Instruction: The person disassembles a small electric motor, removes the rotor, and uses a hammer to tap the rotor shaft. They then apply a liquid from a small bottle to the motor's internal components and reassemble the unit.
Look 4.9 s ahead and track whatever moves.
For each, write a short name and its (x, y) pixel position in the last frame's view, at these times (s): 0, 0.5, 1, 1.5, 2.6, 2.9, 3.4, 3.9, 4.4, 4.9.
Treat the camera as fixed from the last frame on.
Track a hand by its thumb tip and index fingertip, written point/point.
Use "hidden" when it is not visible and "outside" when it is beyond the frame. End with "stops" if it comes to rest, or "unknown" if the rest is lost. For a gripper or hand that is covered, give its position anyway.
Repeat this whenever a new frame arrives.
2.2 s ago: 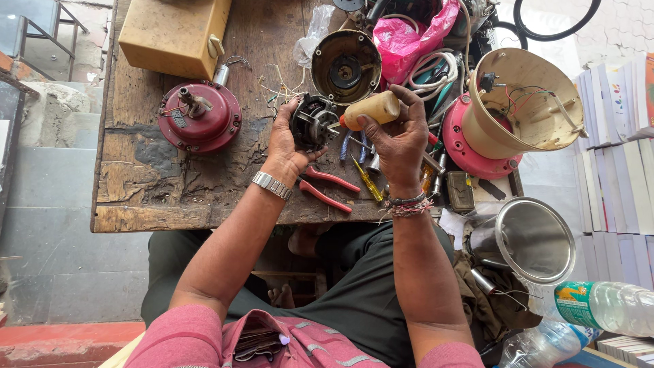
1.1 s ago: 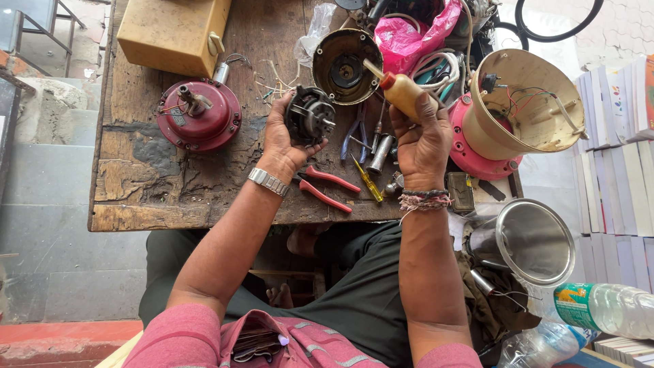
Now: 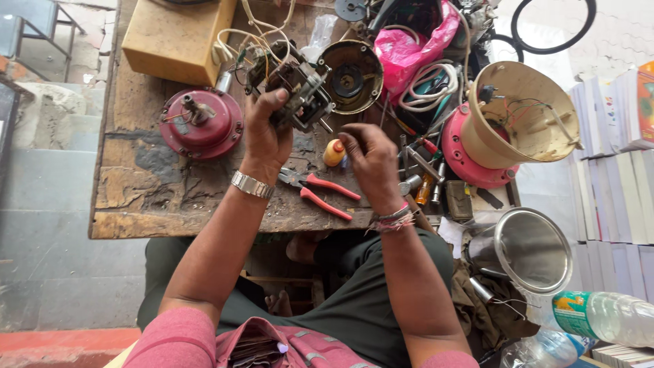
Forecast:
small electric motor with loose wires: (289, 86) (307, 84) (313, 85) (314, 88) (308, 84) (311, 83) (314, 88) (308, 89) (283, 91) (269, 89)
small yellowish oil bottle with red cap: (334, 152) (334, 152) (334, 152) (334, 152) (334, 152) (334, 152) (334, 152) (334, 152) (334, 152) (332, 129)
left hand: (279, 92)/(285, 68) (304, 100)/(294, 60) (311, 104)/(281, 46) (313, 103)/(282, 46) (308, 103)/(276, 47) (310, 105)/(280, 44) (314, 113)/(285, 44) (310, 113)/(281, 48) (286, 104)/(248, 58) (272, 100)/(234, 53)
right hand: (338, 142)/(344, 129) (355, 127)/(339, 146) (349, 133)/(334, 143) (344, 130)/(330, 140) (338, 135)/(328, 138) (345, 130)/(332, 148) (348, 132)/(332, 150) (352, 132)/(327, 158) (348, 163)/(361, 139) (331, 141)/(344, 127)

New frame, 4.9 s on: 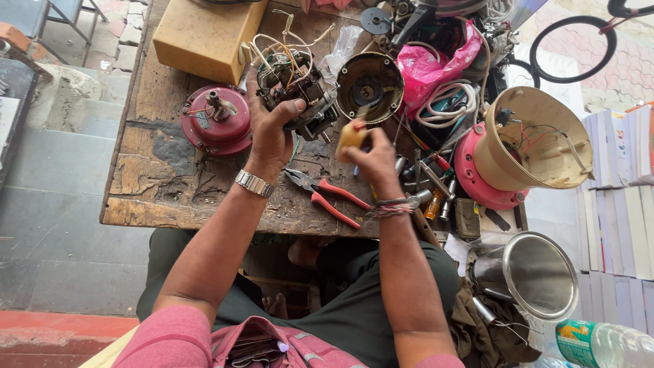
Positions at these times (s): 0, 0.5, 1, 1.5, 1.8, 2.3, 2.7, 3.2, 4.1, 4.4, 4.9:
small electric motor with loose wires: (295, 94) (306, 99) (308, 102) (311, 124) (312, 129) (318, 123) (321, 133) stops
small yellowish oil bottle with red cap: (352, 139) (398, 125) (411, 124) (391, 140) (393, 141) (411, 134) (402, 135) (398, 134) stops
left hand: (298, 105)/(265, 57) (307, 109)/(273, 66) (318, 108)/(276, 77) (325, 118)/(279, 108) (319, 117)/(284, 114) (312, 109)/(294, 107) (317, 117)/(306, 119) (318, 116)/(305, 119) stops
right hand: (347, 150)/(361, 138) (391, 138)/(406, 119) (403, 140)/(428, 116) (381, 150)/(405, 126) (383, 151)/(407, 128) (399, 144)/(439, 116) (391, 145)/(430, 110) (388, 145)/(423, 111) stops

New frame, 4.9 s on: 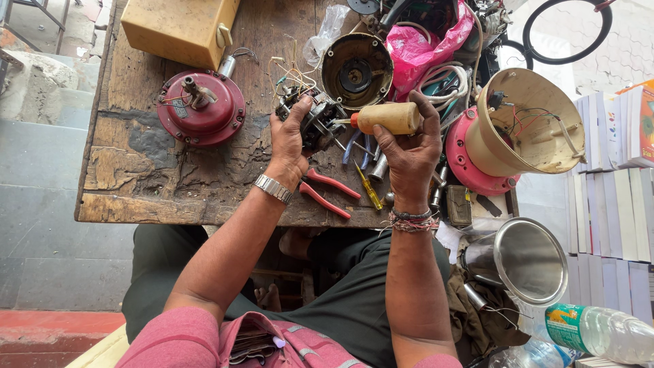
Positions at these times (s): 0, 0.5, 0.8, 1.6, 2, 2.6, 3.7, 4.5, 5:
small electric motor with loose wires: (312, 119) (299, 108) (288, 107) (294, 99) (289, 97) (287, 96) (297, 96) (293, 118) (296, 134)
small yellowish oil bottle with red cap: (386, 119) (392, 115) (345, 135) (344, 147) stops
left hand: (307, 101)/(292, 104) (290, 89)/(291, 89) (278, 87)/(275, 87) (300, 91)/(262, 77) (290, 86)/(256, 77) (279, 81)/(248, 81) (295, 87)/(260, 77) (255, 108)/(289, 96) (262, 130)/(299, 119)
right hand: (377, 129)/(413, 94) (394, 121)/(408, 117) (334, 146)/(356, 118) (333, 146)/(330, 110) (339, 147)/(333, 112) (324, 150)/(322, 116) (357, 149)/(333, 122) (316, 147)/(360, 93) (303, 164)/(339, 97)

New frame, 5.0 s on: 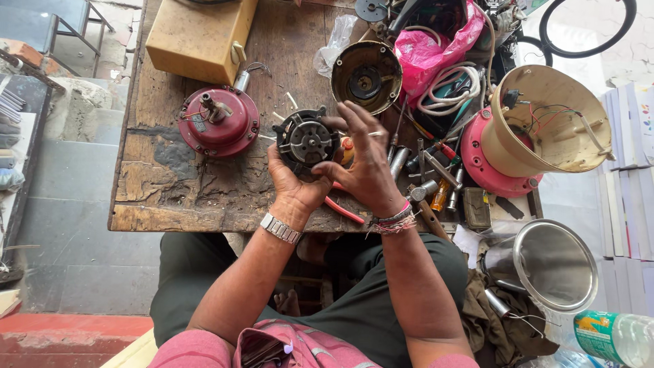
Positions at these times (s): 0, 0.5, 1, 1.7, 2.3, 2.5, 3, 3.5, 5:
right hand: (313, 170)/(345, 103) (316, 167)/(349, 103) (318, 168)/(352, 101) (320, 170)/(349, 103) (319, 169)/(352, 102) (319, 168)/(350, 102) (318, 171)/(352, 99) (318, 171)/(348, 102) (338, 152)/(381, 93)

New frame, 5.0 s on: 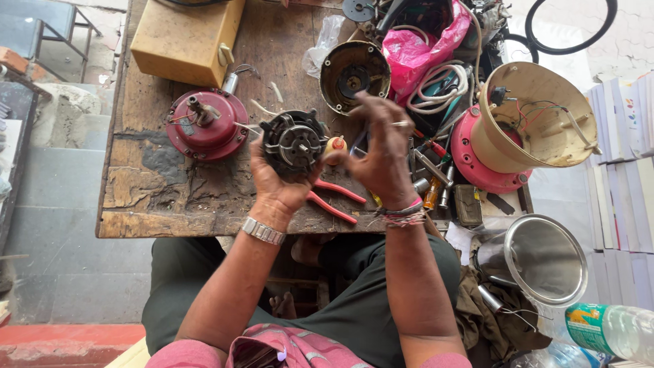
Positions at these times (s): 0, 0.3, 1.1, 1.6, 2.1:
small electric motor with loose wires: (293, 143) (261, 111) (260, 119) (207, 98) (258, 94)
small yellowish oil bottle with red cap: (335, 149) (335, 149) (335, 149) (335, 149) (343, 160)
dark round bowl-shaped motor housing: (355, 78) (355, 78) (354, 78) (296, 105) (316, 119)
left hand: (259, 133)/(292, 124) (259, 118)/(233, 88) (266, 131)/(220, 79) (236, 119)/(136, 64) (280, 113)/(200, 55)
right hand: (327, 152)/(367, 93) (381, 117)/(405, 95) (371, 96)/(403, 74) (341, 105)/(357, 63) (346, 139)/(366, 91)

